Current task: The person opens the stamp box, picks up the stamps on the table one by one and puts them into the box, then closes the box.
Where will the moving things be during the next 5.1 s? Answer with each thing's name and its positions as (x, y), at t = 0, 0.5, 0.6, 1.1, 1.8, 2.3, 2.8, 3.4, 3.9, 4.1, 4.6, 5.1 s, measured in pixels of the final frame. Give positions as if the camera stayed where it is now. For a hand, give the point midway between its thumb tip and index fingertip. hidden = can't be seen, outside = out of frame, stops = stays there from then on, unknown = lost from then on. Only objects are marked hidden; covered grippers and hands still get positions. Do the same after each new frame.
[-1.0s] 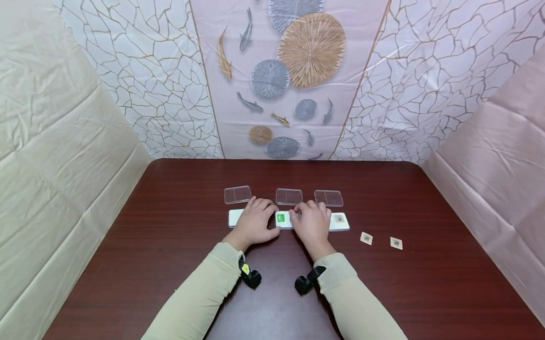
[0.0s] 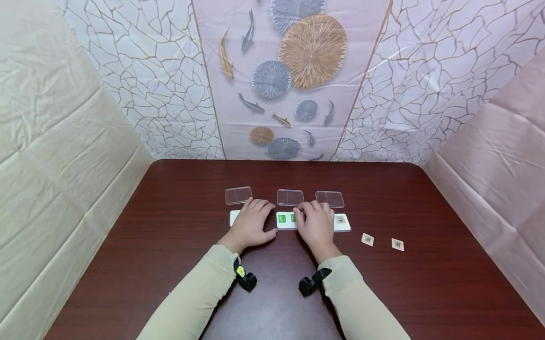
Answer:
beige stamp: (368, 240) (368, 240) (368, 240) (368, 238) (368, 236) (344, 222) (300, 217) (260, 213) (241, 215) (240, 215) stops
left hand: (280, 217) (249, 216) (245, 217) (235, 219) stops
right hand: (302, 208) (328, 209) (335, 210) (366, 230) (372, 236) (349, 222) (307, 213) (267, 208) (246, 209) (243, 210) (240, 210) (263, 204)

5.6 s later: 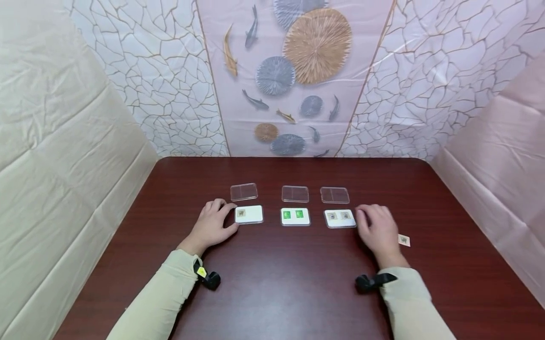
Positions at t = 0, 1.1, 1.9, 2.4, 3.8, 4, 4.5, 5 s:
beige stamp: (404, 241) (403, 234) (396, 226) (356, 208) (254, 211) stops
right hand: (362, 209) (406, 235) (401, 221) (364, 205) (259, 207) (259, 207) (257, 191) (251, 190)

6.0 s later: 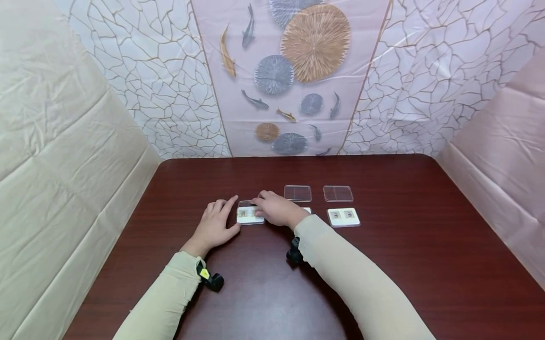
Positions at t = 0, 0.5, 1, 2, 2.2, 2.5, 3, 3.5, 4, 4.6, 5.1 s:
clear plastic lid: (298, 193) (298, 193) (298, 193) (297, 192) (297, 192) (297, 193) (298, 199) (300, 213) stops
left hand: (244, 209) (245, 213) (245, 214) (245, 211) (248, 211) (255, 210) (281, 212) (292, 212) (294, 216) stops
right hand: (258, 208) (258, 213) (258, 214) (277, 195) (292, 192) (297, 193) (298, 199) (298, 210) (297, 214) (297, 216) (297, 212)

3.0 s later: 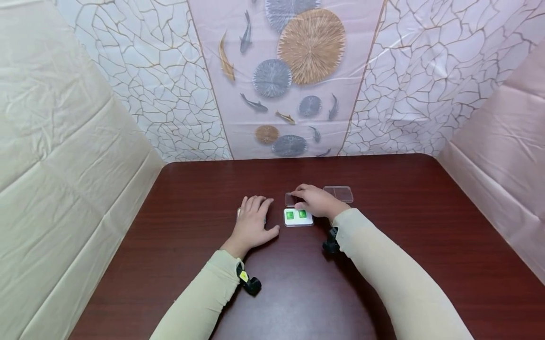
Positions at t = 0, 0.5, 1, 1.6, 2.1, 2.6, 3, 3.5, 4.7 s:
clear plastic lid: (297, 199) (298, 213) (298, 216) (297, 217) (299, 217) (294, 216) stops
clear plastic lid: (339, 194) (339, 194) (339, 194) (339, 194) (339, 194) (337, 194) (337, 194) (341, 208) (342, 216)
left hand: (281, 212) (292, 213) (294, 217) (294, 216) (296, 216) (301, 212) (320, 216) (330, 218) (336, 228)
right hand: (298, 200) (297, 210) (297, 214) (297, 217) (297, 212) (334, 190) (339, 195) (343, 208) (343, 214)

